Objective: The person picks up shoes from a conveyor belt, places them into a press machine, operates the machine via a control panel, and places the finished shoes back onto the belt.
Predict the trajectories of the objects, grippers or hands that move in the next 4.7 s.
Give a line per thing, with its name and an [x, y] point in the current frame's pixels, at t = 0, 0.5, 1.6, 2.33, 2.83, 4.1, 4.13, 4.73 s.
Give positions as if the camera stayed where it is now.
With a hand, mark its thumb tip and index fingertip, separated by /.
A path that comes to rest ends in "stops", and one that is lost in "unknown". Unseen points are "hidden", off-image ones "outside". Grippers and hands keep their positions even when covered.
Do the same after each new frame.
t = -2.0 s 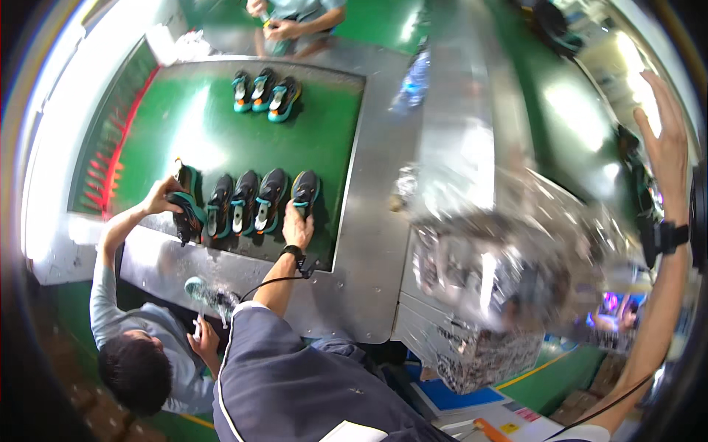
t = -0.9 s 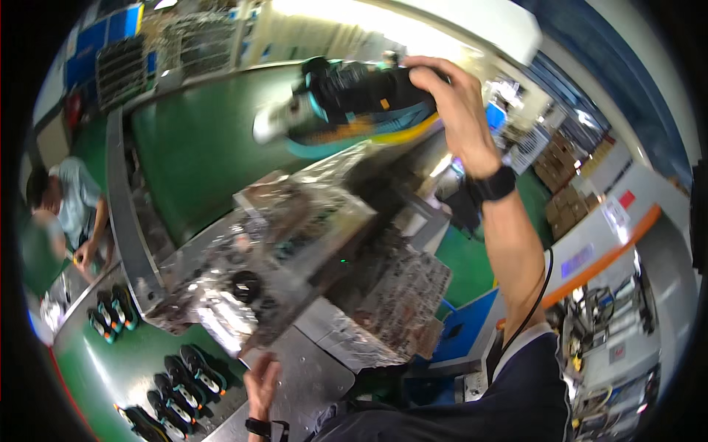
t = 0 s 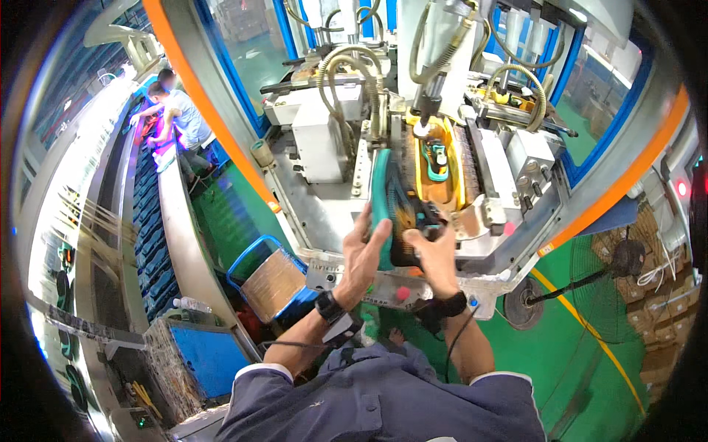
black and teal sneaker: [400, 212] [507, 195] [399, 153] hidden hidden hidden hidden hidden
black and teal sneaker: [435, 158] [418, 144] [263, 274] [272, 427] outside hidden hidden hidden
black and teal sneaker: hidden hidden hidden hidden hidden [139, 401] [142, 396] [426, 218]
left hand: [384, 219]/[374, 201] [430, 157]/[410, 153] [275, 303]/[275, 297] [280, 427]/[284, 425] outside [145, 405]/[160, 377] [150, 397]/[167, 372] [385, 223]/[378, 204]
right hand: [407, 234]/[425, 206] [514, 206]/[529, 193] [368, 236]/[364, 228] [208, 255]/[206, 251] [70, 355]/[61, 349] [142, 366]/[113, 363] [151, 361]/[120, 358] [431, 232]/[445, 208]

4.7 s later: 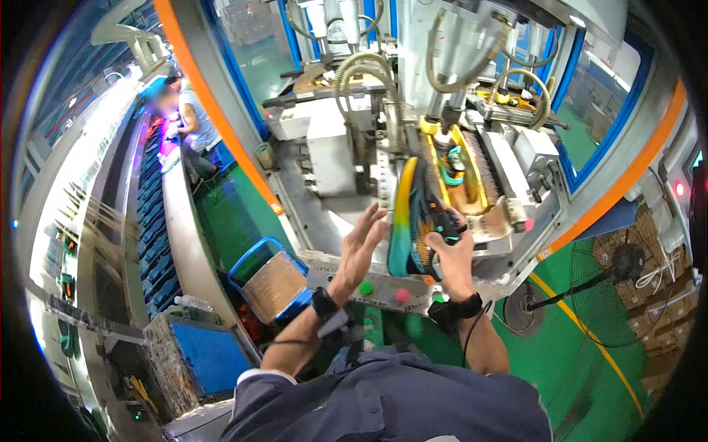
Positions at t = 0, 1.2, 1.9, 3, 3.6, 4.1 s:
black and teal sneaker: [420, 219] [418, 160] [414, 159] hidden hidden hidden
black and teal sneaker: [451, 165] [300, 194] [277, 353] outside outside outside
black and teal sneaker: hidden hidden hidden hidden [86, 399] [130, 367]
left hand: [381, 225]/[376, 206] [295, 239]/[294, 233] [293, 360]/[295, 361] outside outside [163, 416]/[182, 380]
right hand: [427, 234]/[442, 210] [421, 151]/[430, 143] [355, 275]/[350, 270] unknown

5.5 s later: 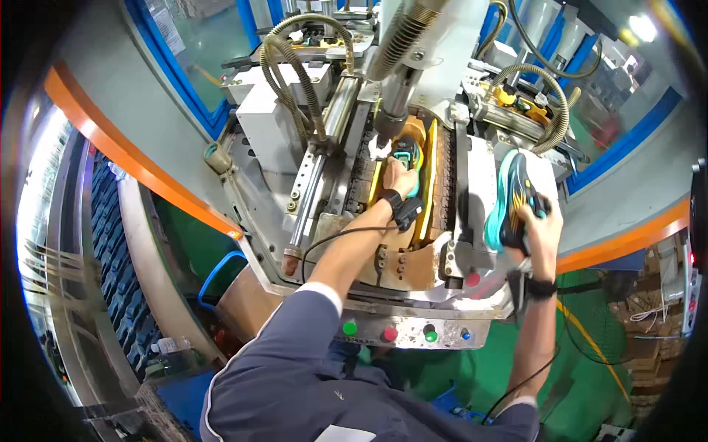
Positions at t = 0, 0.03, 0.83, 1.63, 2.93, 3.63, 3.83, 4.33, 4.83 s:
black and teal sneaker: [515, 203] [508, 193] [393, 169] hidden hidden hidden hidden hidden hidden
black and teal sneaker: [406, 158] [403, 164] [239, 345] outside hidden hidden hidden hidden hidden
black and teal sneaker: hidden hidden hidden hidden hidden outside outside [359, 331] [413, 285]
left hand: [411, 170]/[391, 162] [407, 170]/[390, 164] [244, 372]/[239, 358] outside outside outside/[162, 426] [203, 423]/[228, 412] [353, 335]/[292, 287] [357, 339]/[316, 269]
right hand: [524, 210]/[537, 196] [520, 195]/[532, 183] [373, 201]/[372, 188] [199, 323]/[196, 317] unknown

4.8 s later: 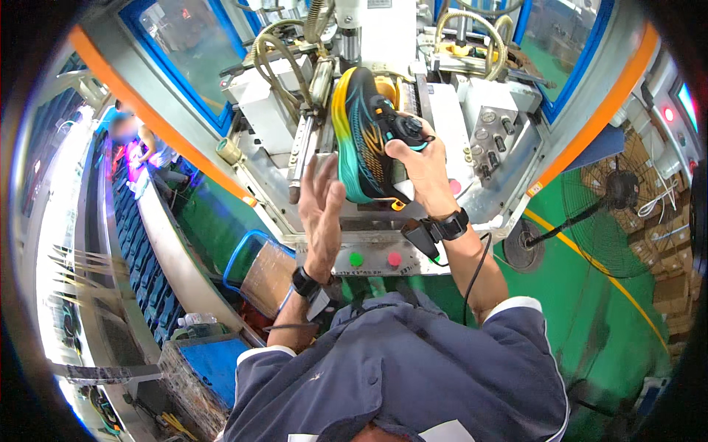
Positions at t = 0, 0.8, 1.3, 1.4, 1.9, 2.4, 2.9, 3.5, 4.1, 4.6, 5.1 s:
black and teal sneaker: [374, 135] [320, 145] [456, 133] [462, 131] [449, 101] [388, 126] [377, 118] [377, 118] hidden hidden hidden
black and teal sneaker: [395, 110] [395, 110] [395, 110] [381, 115] [385, 124] [255, 214] [253, 278] [294, 380] outside outside outside
black and teal sneaker: hidden hidden hidden hidden hidden hidden hidden hidden hidden outside [98, 403]
left hand: [341, 183]/[311, 155] [359, 232]/[374, 224] [375, 127]/[371, 133] [381, 117]/[371, 121] [385, 119]/[378, 118] [252, 236]/[248, 230] [259, 294]/[254, 289] [300, 382]/[297, 381] outside outside outside/[254, 440]
right hand: [388, 144]/[396, 116] [333, 168]/[342, 130] [467, 142]/[478, 124] [474, 136]/[484, 119] [448, 92]/[454, 89] [378, 112]/[391, 104] [340, 217]/[336, 210] [321, 239]/[314, 232] unknown

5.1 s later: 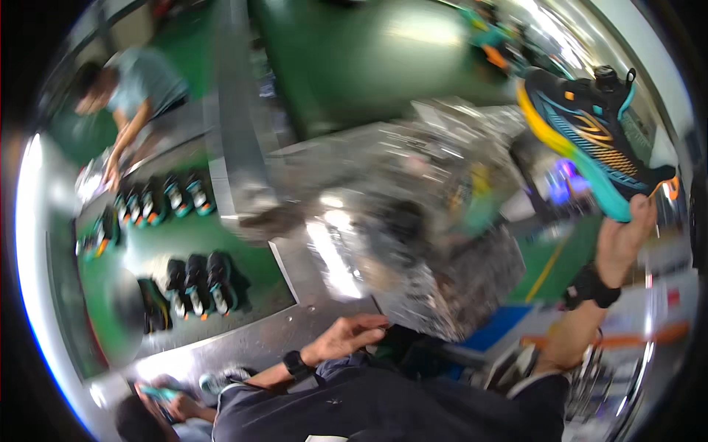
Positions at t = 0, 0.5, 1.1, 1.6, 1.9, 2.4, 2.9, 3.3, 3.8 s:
black and teal sneaker: hidden hidden outside [515, 440] outside [536, 407] [507, 410] [431, 397] [270, 298]
black and teal sneaker: [592, 138] [564, 384] outside outside outside [504, 437] [517, 441] [517, 441] hidden
left hand: [382, 330]/[387, 317] [570, 372]/[571, 375] outside outside/[514, 431] outside/[510, 441] [520, 411]/[525, 398] [488, 411]/[489, 395] [418, 400]/[410, 385] [271, 302]/[262, 295]
right hand: [633, 201]/[640, 185] [528, 411]/[543, 406] outside outside outside [514, 436]/outside [467, 404]/[471, 402] [479, 397]/[485, 393] [600, 265]/[605, 257]

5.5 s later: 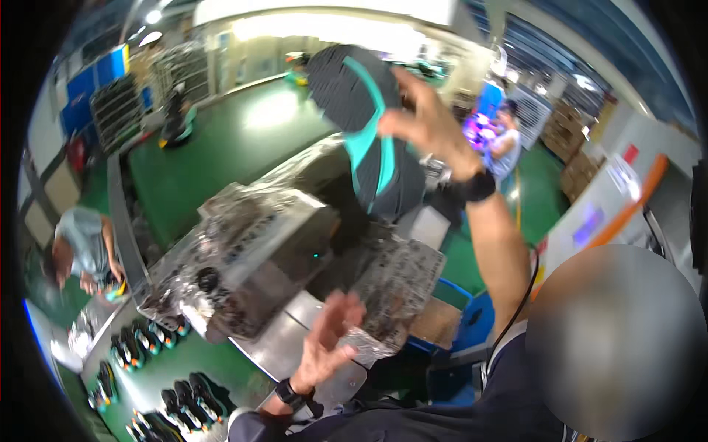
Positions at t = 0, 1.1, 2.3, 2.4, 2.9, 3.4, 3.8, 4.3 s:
black and teal sneaker: hidden [595, 392] [544, 363] [529, 374] [406, 414] [225, 384] stops
black and teal sneaker: [368, 130] [578, 433] [573, 386] [577, 386] [577, 386] hidden hidden hidden
left hand: [356, 353]/[340, 296] [581, 395]/[577, 382] [515, 379]/[508, 365] [499, 388]/[491, 374] [390, 418]/[381, 412] [229, 386]/[214, 386] [287, 391]/[280, 383] [493, 354]/[491, 353]
right hand: [380, 125]/[385, 78] outside [577, 380]/[585, 381] [564, 385]/[569, 379] [489, 392]/[490, 387] [501, 346]/[501, 342] [488, 288]/[490, 283] [493, 278]/[494, 271]

